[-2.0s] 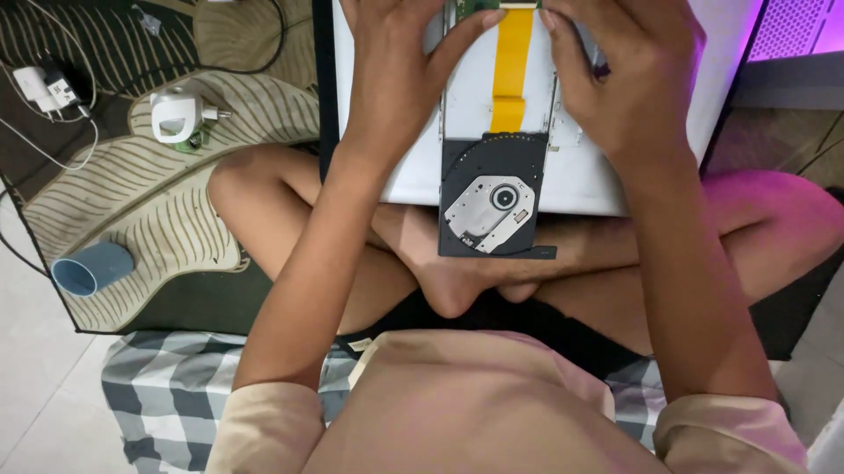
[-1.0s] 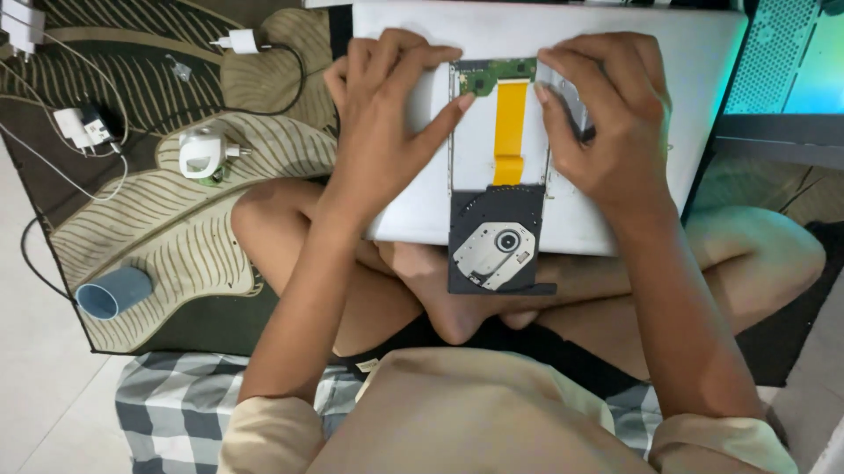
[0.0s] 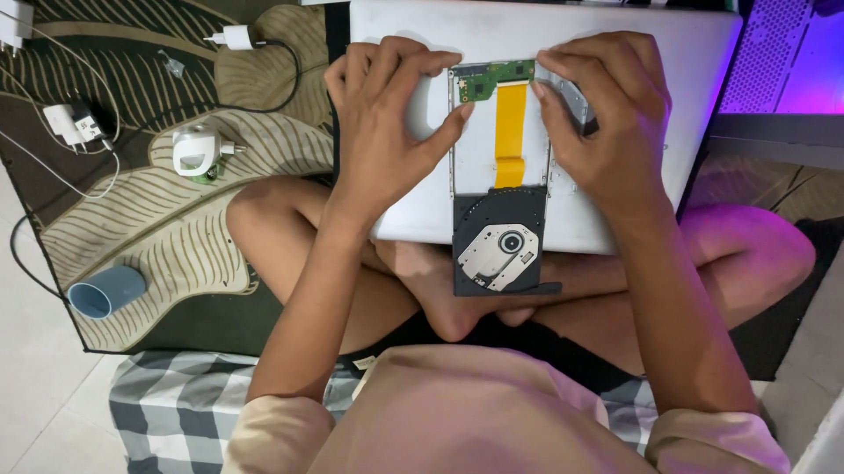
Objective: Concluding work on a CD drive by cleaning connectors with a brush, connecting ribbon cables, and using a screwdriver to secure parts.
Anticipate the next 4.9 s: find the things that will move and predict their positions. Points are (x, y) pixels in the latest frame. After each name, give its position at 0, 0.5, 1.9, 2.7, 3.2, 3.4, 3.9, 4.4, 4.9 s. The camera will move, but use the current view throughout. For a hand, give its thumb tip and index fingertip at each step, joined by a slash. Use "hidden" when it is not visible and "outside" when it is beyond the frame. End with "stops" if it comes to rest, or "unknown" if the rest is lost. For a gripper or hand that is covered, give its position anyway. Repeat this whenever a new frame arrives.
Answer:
slim CD drive with orange ribbon cable: (500, 180) (492, 180) (501, 172) (495, 170) (496, 172) (498, 175) (499, 179) (500, 188) (504, 212)
left hand: (470, 101)/(458, 60) (467, 96)/(457, 61) (508, 76)/(499, 57) (504, 88)/(482, 58) (506, 86)/(480, 56) (506, 82)/(485, 43) (510, 89)/(484, 38) (475, 85)/(478, 52) (467, 84)/(472, 55)
right hand: (538, 72)/(541, 55) (537, 74)/(540, 54) (560, 83)/(528, 70) (564, 81)/(522, 65) (563, 78)/(537, 56) (561, 77)/(554, 63) (569, 81)/(542, 79) (574, 85)/(537, 83) (587, 62)/(580, 46)

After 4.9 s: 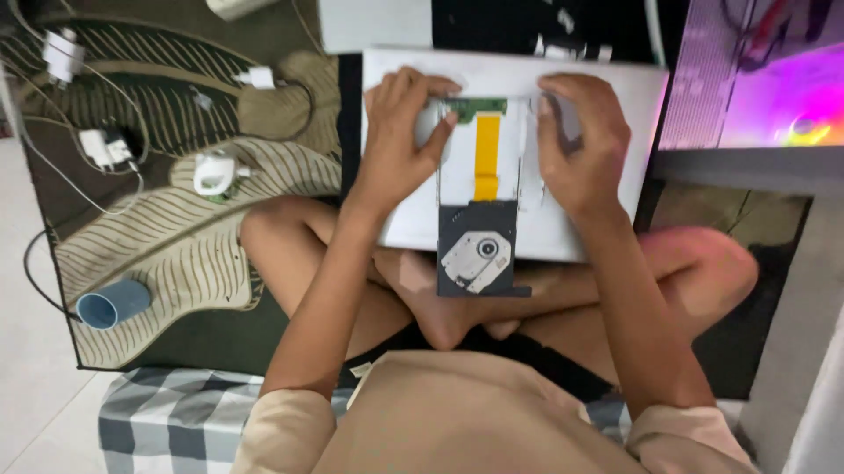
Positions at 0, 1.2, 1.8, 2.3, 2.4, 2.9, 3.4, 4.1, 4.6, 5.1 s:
slim CD drive with orange ribbon cable: (480, 196) (492, 263) (492, 263) (492, 263) (492, 263) (492, 263) (492, 263) (492, 263) (492, 263) (479, 215)
black and white screwdriver: (574, 51) (576, 13) (647, 226) (640, 257) (643, 267) (694, 280) (722, 409) (655, 394) (660, 355) (624, 131)
left hand: (455, 113)/(459, 92) (449, 39)/(447, 19) (447, 21)/(446, 17) (589, 136)/(579, 134) (583, 138)/(575, 134) (596, 209)/(597, 203) (552, 313)/(559, 319) (539, 298)/(533, 311) (533, 274)/(543, 281) (463, 127)/(454, 95)
right hand: (548, 99)/(541, 86) (576, 24)/(593, 0) (663, 228)/(688, 194) (664, 276)/(679, 246) (662, 277)/(676, 242) (647, 303)/(778, 256) outside/(681, 392) (744, 470)/(592, 355) (583, 296)/(765, 447) (584, 126)/(720, 119)

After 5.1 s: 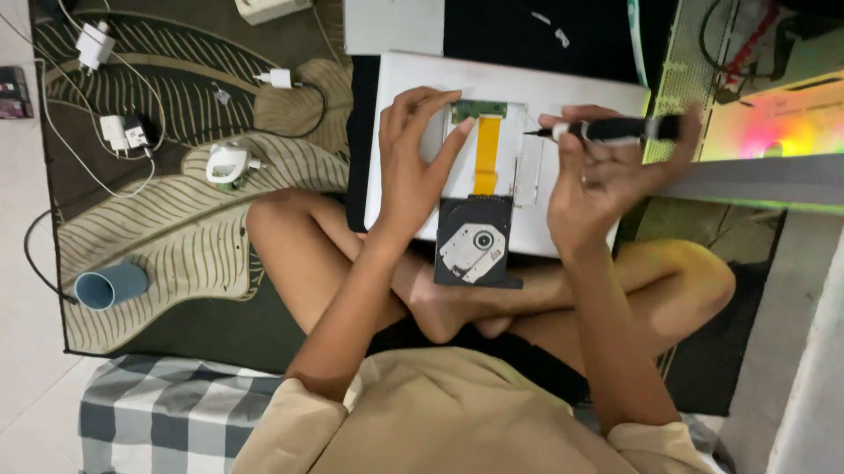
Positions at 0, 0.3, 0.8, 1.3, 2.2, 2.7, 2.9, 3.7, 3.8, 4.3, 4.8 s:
black and white screwdriver: (609, 129) (559, 83) (546, 86) (528, 87) (524, 75) (526, 78) (527, 84) (523, 88) (521, 86) (539, 87) (659, 139)
left hand: (467, 124)/(461, 96) (480, 107)/(477, 85) (472, 102)/(478, 90) (474, 103)/(478, 91) (477, 104)/(482, 91) (476, 106)/(480, 91) (474, 105)/(480, 91) (476, 104)/(481, 93) (476, 105)/(481, 92) (477, 104)/(482, 93) (466, 94)/(470, 90)
right hand: (575, 125)/(688, 116) (535, 92)/(600, 54) (527, 95)/(582, 58) (507, 105)/(542, 69) (509, 95)/(538, 42) (508, 96)/(542, 48) (497, 104)/(541, 65) (505, 105)/(540, 70) (502, 102)/(534, 70) (521, 102)/(542, 84) (627, 139)/(683, 128)

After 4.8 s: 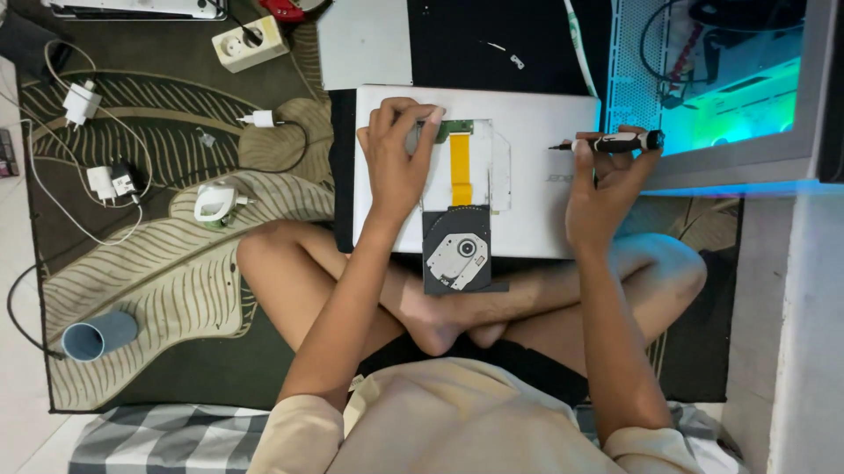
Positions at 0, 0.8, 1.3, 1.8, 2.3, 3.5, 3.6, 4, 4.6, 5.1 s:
black and white screwdriver: (612, 142) (634, 274) (634, 319) (658, 348) (648, 335) (604, 283) (598, 252) (489, 120) (444, 120) (429, 124)
left hand: (435, 118)/(439, 113) (527, 252)/(521, 229) (512, 267)/(512, 259) (502, 293)/(514, 287) (495, 286)/(520, 284) (476, 258)/(496, 255) (452, 243)/(477, 205) (434, 156)/(419, 118) (426, 150)/(416, 119) (423, 155)/(417, 119)
right hand: (585, 145)/(630, 131) (600, 254)/(740, 277) (576, 300)/(605, 281) (596, 331)/(606, 309) (587, 309)/(703, 342) (550, 271)/(694, 295) (557, 260)/(672, 256) (466, 132)/(523, 89) (434, 136)/(453, 96) (412, 142)/(429, 105)

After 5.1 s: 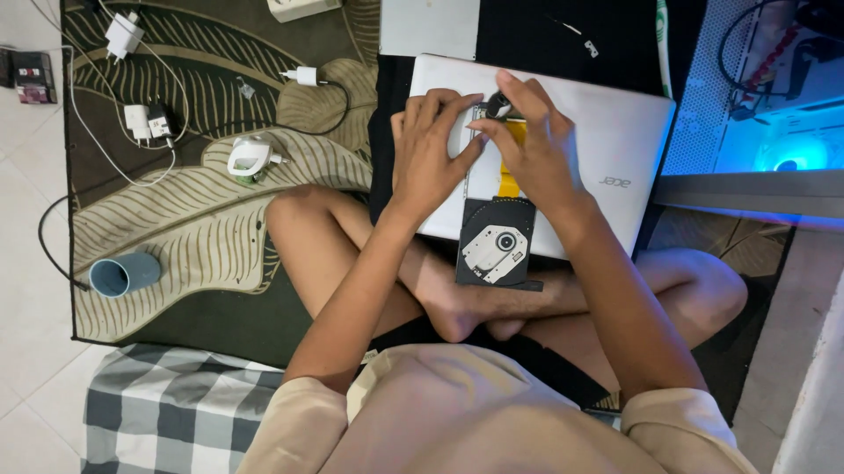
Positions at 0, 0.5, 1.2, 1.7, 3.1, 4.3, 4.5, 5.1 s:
black and white screwdriver: (498, 104) (496, 106) (501, 108) (504, 109) (600, 75) stops
green and white toothbrush: hidden hidden hidden hidden (668, 19) (572, 210) (575, 221) (614, 184)
left hand: (480, 136)/(481, 96) (478, 139)/(482, 99) (485, 134)/(482, 98) (488, 133)/(483, 100) (498, 157)/(481, 99) stops
right hand: (473, 120)/(506, 83) (470, 118)/(505, 86) (486, 120)/(513, 85) (501, 120)/(518, 88) (675, 67)/(690, 54) (601, 232)/(589, 210) (612, 251)/(592, 224) (648, 227)/(630, 189)

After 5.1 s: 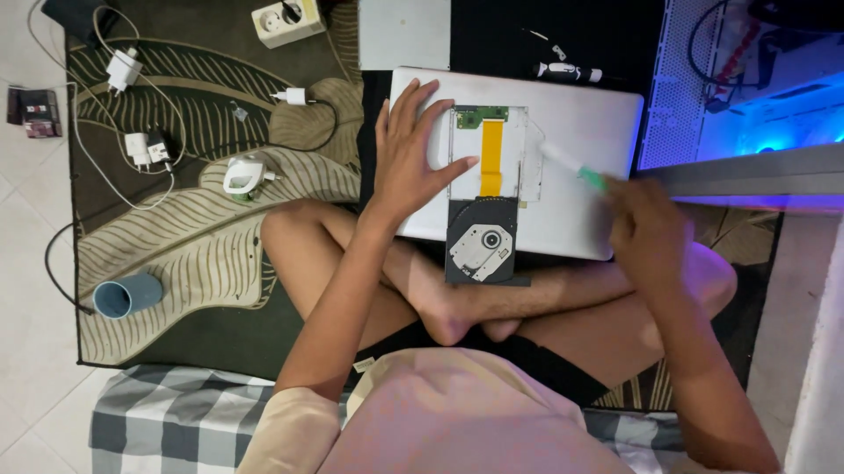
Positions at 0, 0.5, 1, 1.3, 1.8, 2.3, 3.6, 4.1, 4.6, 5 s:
slim CD drive with orange ribbon cable: (485, 195) (491, 196) (489, 191) (487, 194) (533, 252) (544, 264) (478, 186) (465, 177) stops
green and white toothbrush: (587, 174) (606, 35) (603, 59) stops
left hand: (477, 157)/(452, 104) (478, 162)/(445, 116) (476, 159)/(433, 116) (477, 169)/(446, 99) (449, 230)/(467, 206) (489, 278)/(505, 242) (454, 195)/(437, 171) (449, 182)/(431, 155) (456, 184)/(433, 157) (455, 185)/(431, 160)
right hand: (628, 216)/(607, 180) (627, 59)/(624, 44) (610, 252)/(685, 261) (506, 285)/(510, 269) (600, 286)/(612, 261) (589, 288)/(600, 267) (705, 306)/(754, 306) (710, 306)/(723, 316) (714, 309)/(746, 311) (714, 309)/(751, 312)

